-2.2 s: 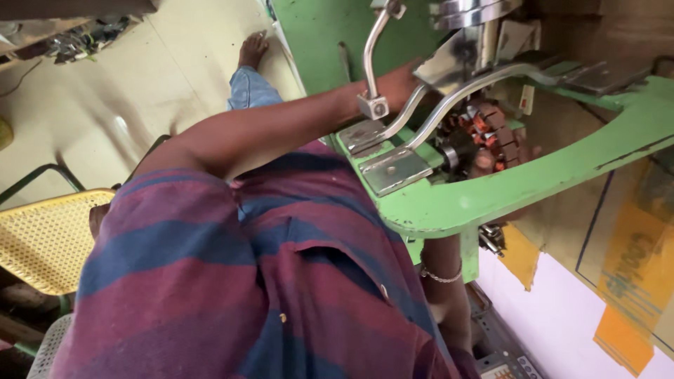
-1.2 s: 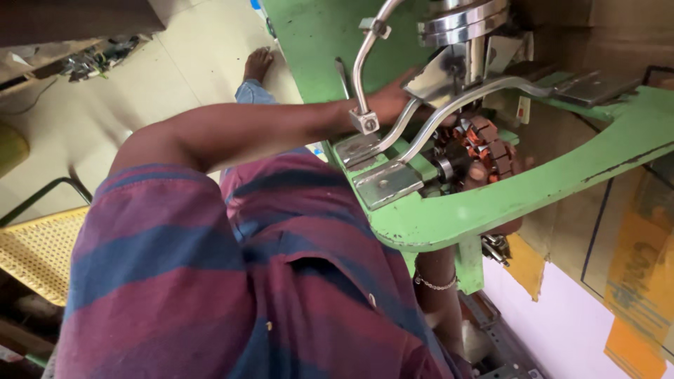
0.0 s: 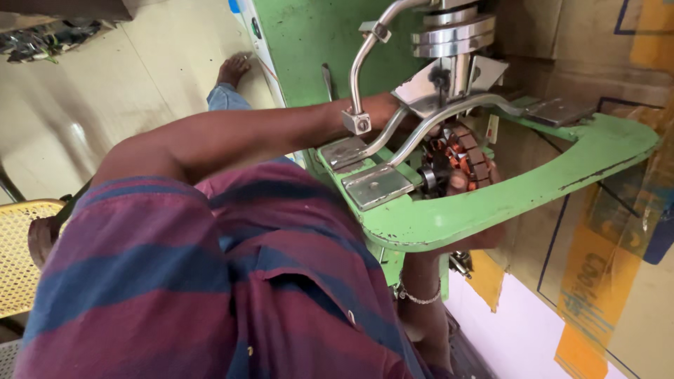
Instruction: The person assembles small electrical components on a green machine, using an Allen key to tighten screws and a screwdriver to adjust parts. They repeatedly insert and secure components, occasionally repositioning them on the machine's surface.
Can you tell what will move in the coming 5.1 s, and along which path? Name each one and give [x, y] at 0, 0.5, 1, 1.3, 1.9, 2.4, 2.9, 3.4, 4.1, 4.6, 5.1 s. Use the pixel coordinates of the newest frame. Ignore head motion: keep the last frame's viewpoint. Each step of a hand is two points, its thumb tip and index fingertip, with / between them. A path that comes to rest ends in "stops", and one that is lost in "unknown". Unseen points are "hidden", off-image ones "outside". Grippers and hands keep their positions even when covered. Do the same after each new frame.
metal winding head with round base: [442, 84] [440, 80] [405, 51] outside outside [385, 30] outside [402, 260] [425, 241] [415, 230] [417, 234]
Allen key: hidden hidden hidden [384, 188] [384, 188] [384, 188] [384, 188] [384, 188] [384, 188] [376, 191] [341, 196]
left hand: [419, 128]/[433, 117] [427, 129]/[441, 105] [340, 18]/[363, 4] outside outside outside/[391, 5] outside [381, 276]/[420, 255] [398, 246]/[429, 241] [401, 235]/[427, 229] [399, 235]/[430, 232]
right hand: [461, 161]/[481, 156] [452, 166]/[476, 156] [501, 256]/[497, 244] [455, 289]/[445, 280] [447, 274]/[437, 266] [433, 192]/[423, 186] [368, 212]/[363, 205] [391, 283]/[399, 233] [427, 245]/[441, 242] [420, 244]/[423, 245] [402, 253]/[408, 248]

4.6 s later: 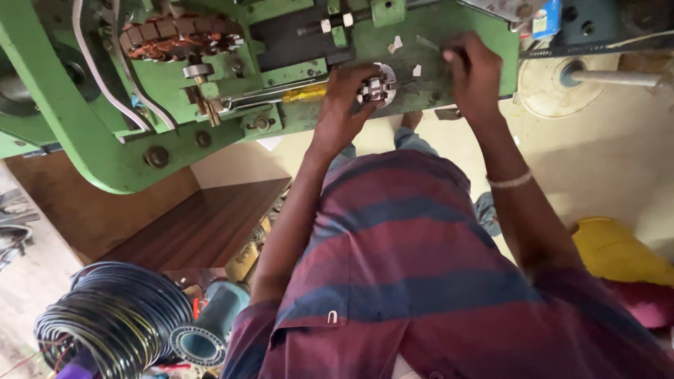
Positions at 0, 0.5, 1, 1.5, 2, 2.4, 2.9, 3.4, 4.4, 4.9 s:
metal winding head with round base: [376, 86] [383, 85] [381, 89] [380, 91] [379, 91] [379, 94] [377, 89] [381, 91] [383, 88] [396, 79]
Allen key: [432, 45] [406, 99] [405, 103] [407, 109] [407, 104] [411, 96] [437, 84] [402, 86] [408, 82] [416, 77]
left hand: [379, 105]/[376, 73] [377, 108]/[384, 67] [379, 109]/[384, 72] [379, 111]/[385, 75] [374, 112]/[386, 78] [377, 109]/[386, 75] [374, 105]/[386, 69] [385, 114]/[395, 73] [387, 108]/[392, 68] [388, 89]/[394, 70]
right hand: [448, 57]/[451, 52] [427, 100]/[422, 90] [423, 103]/[417, 96] [419, 119]/[408, 120] [423, 111]/[428, 105] [430, 90]/[427, 84] [451, 75]/[453, 71] [426, 76]/[428, 75] [437, 82]/[426, 67] [432, 79]/[432, 72]

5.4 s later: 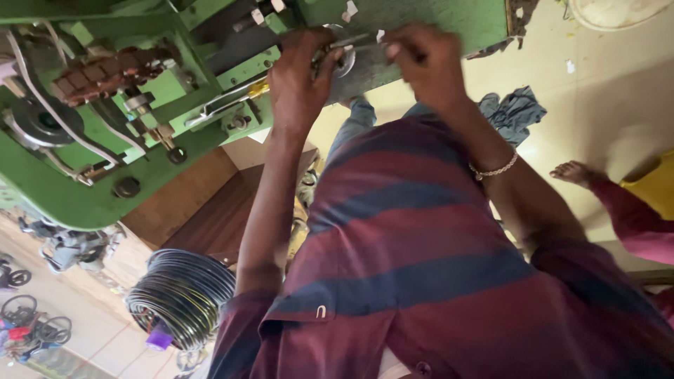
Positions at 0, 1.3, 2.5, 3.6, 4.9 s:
metal winding head with round base: [335, 51] [320, 75] [317, 80] [319, 79] [315, 75]
Allen key: [375, 46] [336, 40] [377, 76] [368, 83] [353, 57]
left hand: [337, 56]/[327, 37] [334, 88]/[314, 60] [325, 93]/[314, 66] [328, 93]/[315, 66] [323, 89]/[310, 60]
right hand: [392, 48]/[389, 42] [347, 73]/[343, 60] [387, 80]/[390, 72] [384, 83]/[386, 86] [369, 57]/[361, 44]

